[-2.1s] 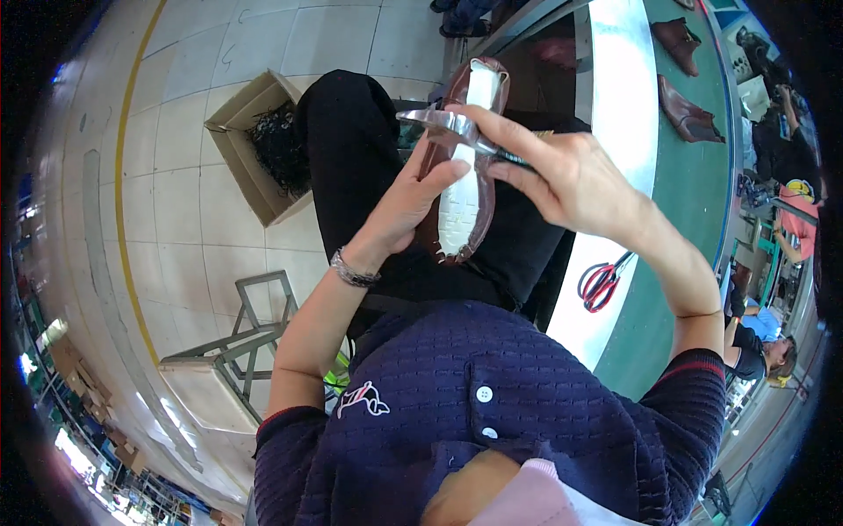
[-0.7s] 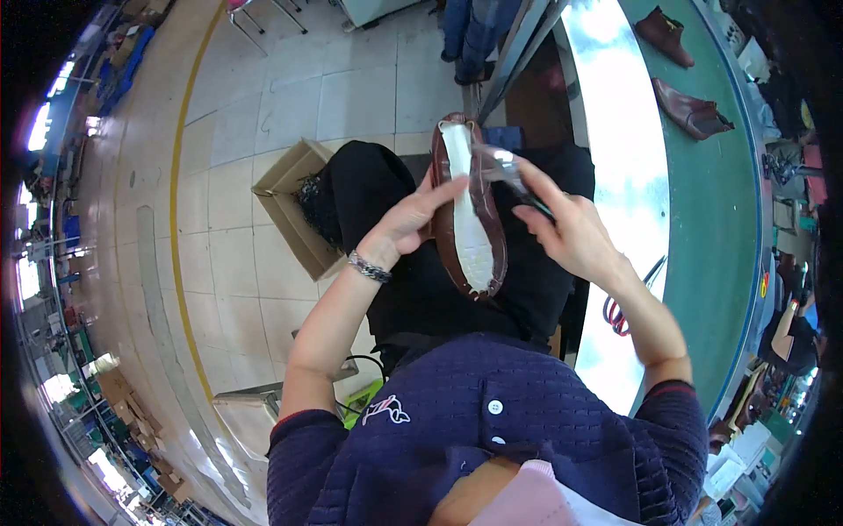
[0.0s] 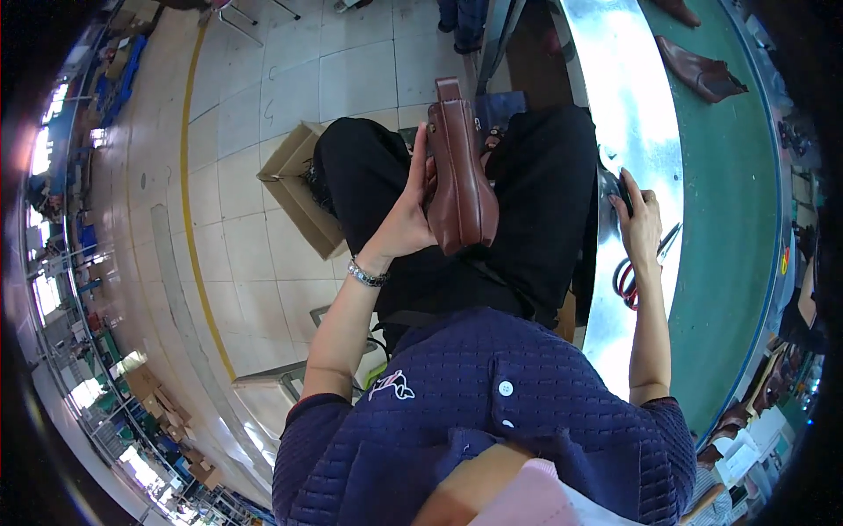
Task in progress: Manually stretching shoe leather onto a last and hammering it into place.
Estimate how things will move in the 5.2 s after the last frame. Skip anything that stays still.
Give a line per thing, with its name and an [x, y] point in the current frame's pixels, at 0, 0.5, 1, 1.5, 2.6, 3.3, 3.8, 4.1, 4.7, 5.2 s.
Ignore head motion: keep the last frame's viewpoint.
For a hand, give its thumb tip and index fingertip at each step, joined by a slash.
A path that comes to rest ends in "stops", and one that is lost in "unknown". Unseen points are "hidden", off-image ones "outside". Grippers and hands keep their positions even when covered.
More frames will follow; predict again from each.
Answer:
brown leather ankle boot on a last: [460, 178] [481, 221] [473, 237] [474, 217] [484, 258] [716, 275] [721, 301] stops
brown leather ankle boot on a last: [702, 72] [702, 72] [702, 72] [702, 72] [702, 72] [702, 72] [701, 88] [702, 96] [762, 128] [451, 84]
left hand: [472, 243]/[418, 124] [479, 288]/[463, 170] [479, 201]/[478, 196] [440, 225]/[446, 172] [458, 147]/[520, 205] outside outside outside [533, 48]/[601, 52] [387, 147]/[436, 61]
right hand: [617, 198]/[626, 173] [500, 236]/[505, 154] [472, 254]/[476, 189] [478, 234]/[483, 164] [507, 243]/[519, 187] [709, 264]/[722, 284] [718, 84]/[731, 90] [720, 102]/[723, 110] unknown

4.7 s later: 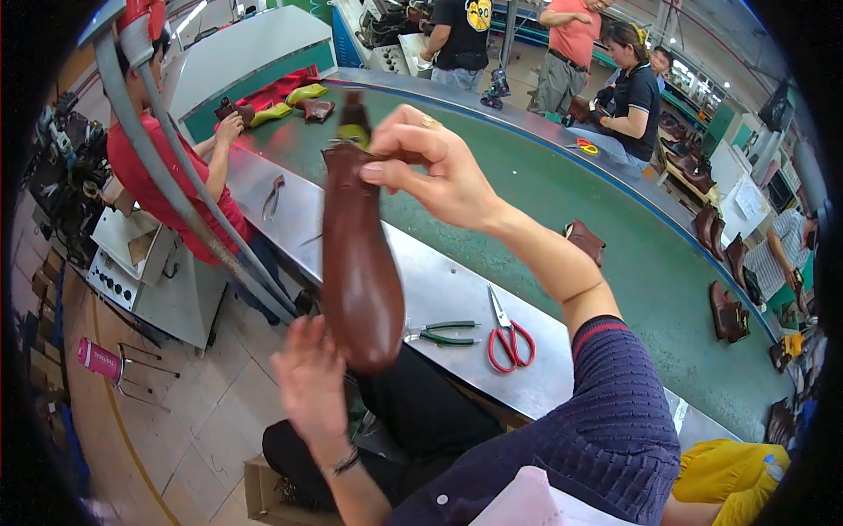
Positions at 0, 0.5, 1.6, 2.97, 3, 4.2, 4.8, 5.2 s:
brown leather ankle boot on a last: [358, 250] [272, 399] [338, 409] [347, 378] [347, 380] [422, 254] [427, 264] [418, 270]
left hand: [271, 360]/[296, 322] [265, 456]/[254, 396] [379, 445]/[314, 404] [340, 393]/[317, 393] [336, 397]/[317, 397] [456, 285]/[392, 247] [441, 267]/[418, 252] [421, 265]/[418, 251]
right hand: [369, 177]/[374, 168] [303, 371]/[281, 336] [397, 421]/[349, 400] [370, 384]/[357, 366] [370, 386]/[355, 362] [451, 263]/[443, 257] [448, 262]/[449, 249] [426, 268]/[446, 261]

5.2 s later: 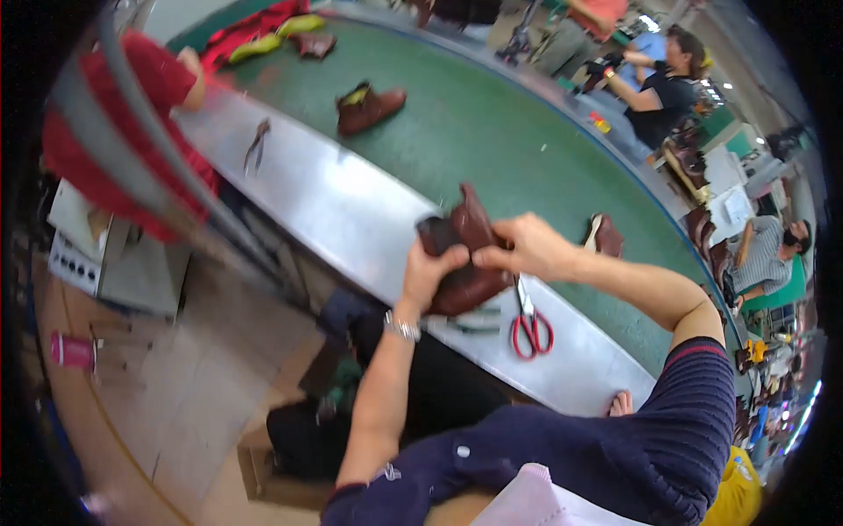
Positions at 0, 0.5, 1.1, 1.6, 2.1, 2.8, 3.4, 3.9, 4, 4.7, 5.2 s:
brown leather ankle boot on a last: [464, 259] [419, 272] [418, 269] [429, 274] [411, 280] [446, 294] [422, 282] [440, 257] [414, 264] [419, 276] [432, 275]
left hand: [466, 251]/[453, 228] [400, 260]/[417, 236] [441, 329]/[404, 267] [453, 328]/[416, 281] [434, 324]/[393, 284] [462, 269]/[422, 237] [393, 239]/[409, 236] [111, 275]/[125, 135] unknown
right hand: [479, 261]/[494, 249] [442, 327]/[444, 255] [457, 324]/[430, 257] [448, 304]/[423, 275] [437, 328]/[426, 232] [465, 326]/[436, 245] [442, 355]/[434, 251] [428, 319]/[449, 231] [428, 320]/[445, 231] [432, 332]/[437, 253] [463, 286]/[435, 261]

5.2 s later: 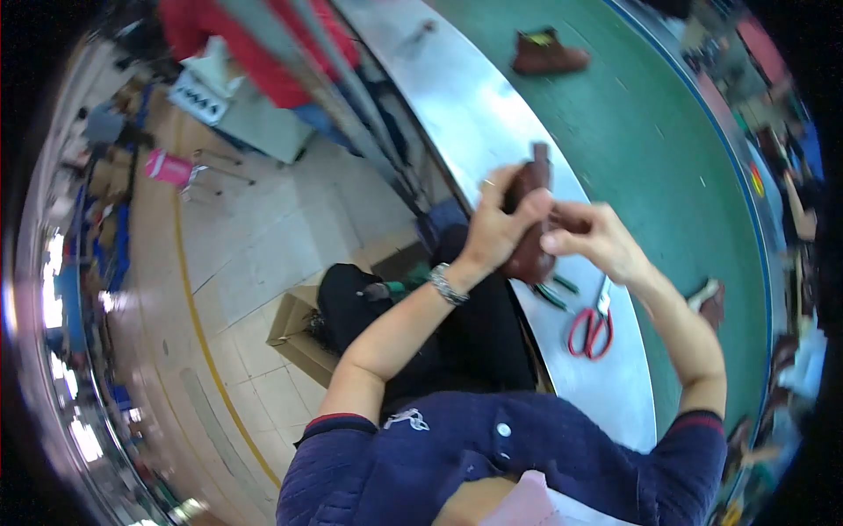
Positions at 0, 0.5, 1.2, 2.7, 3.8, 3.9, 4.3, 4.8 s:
brown leather ankle boot on a last: [529, 221] [533, 219] [472, 284] [385, 336] stops
green-handled lasting pliers: [551, 288] [551, 288] [551, 288] [368, 325] [376, 312] [375, 312] [377, 307] [371, 305]
left hand: [548, 201]/[531, 177] [542, 192]/[527, 165] [450, 276]/[452, 239] [350, 294]/[355, 288] [358, 310]/[352, 291] stops
right hand: [549, 243]/[540, 211] [537, 259]/[545, 220] [487, 256]/[482, 213] [379, 324]/[386, 292] [405, 326]/[389, 282] [404, 324]/[386, 281] [410, 324]/[394, 281] [411, 322]/[390, 279]

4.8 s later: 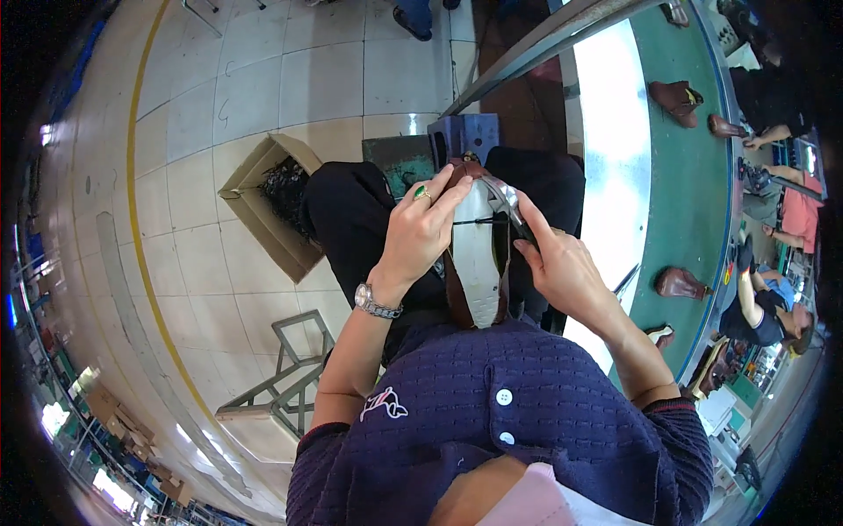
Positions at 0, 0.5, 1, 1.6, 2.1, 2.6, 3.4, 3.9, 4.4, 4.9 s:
brown leather ankle boot on a last: [476, 246] [477, 250] [479, 250] [455, 248] [531, 227] [669, 232] [647, 252] [666, 232] [659, 236] [659, 222]
green-handled lasting pliers: [514, 214] [537, 167] [493, 183] [596, 186] [634, 261] stops
left hand: [450, 202]/[469, 181] [450, 200]/[469, 181] [448, 197]/[457, 179] [444, 232]/[433, 199] [536, 270]/[523, 192] [621, 252]/[662, 209] [652, 264]/[649, 223] [636, 268]/[675, 226] [621, 262]/[658, 224] [620, 252]/[657, 214]
right hand: [524, 246]/[522, 189] [529, 215]/[536, 147] [514, 216]/[498, 155] [575, 209]/[603, 174] [599, 262]/[626, 211] [669, 288]/[693, 247] [659, 279]/[666, 264] [678, 245]/[669, 238] [661, 263]/[674, 220] [654, 251]/[676, 201]

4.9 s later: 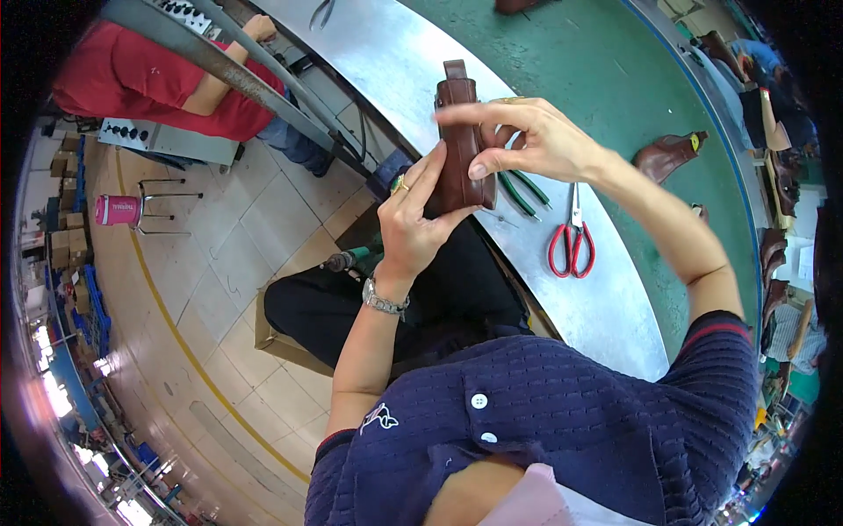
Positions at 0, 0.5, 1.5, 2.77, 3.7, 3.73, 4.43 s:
brown leather ankle boot on a last: [462, 145] [468, 148] [475, 139] [474, 135] [482, 212] [481, 214] [361, 299]
left hand: [472, 204]/[447, 142] [479, 203]/[454, 133] [483, 197]/[463, 130] [469, 96]/[463, 75] [466, 205]/[470, 148] [465, 216]/[470, 153] [322, 278]/[359, 263]
right hand: [478, 178]/[451, 107] [491, 156]/[482, 80] [508, 189]/[497, 109] [486, 171]/[494, 87] [489, 263]/[500, 207] [488, 268]/[500, 213] [353, 294]/[332, 246]

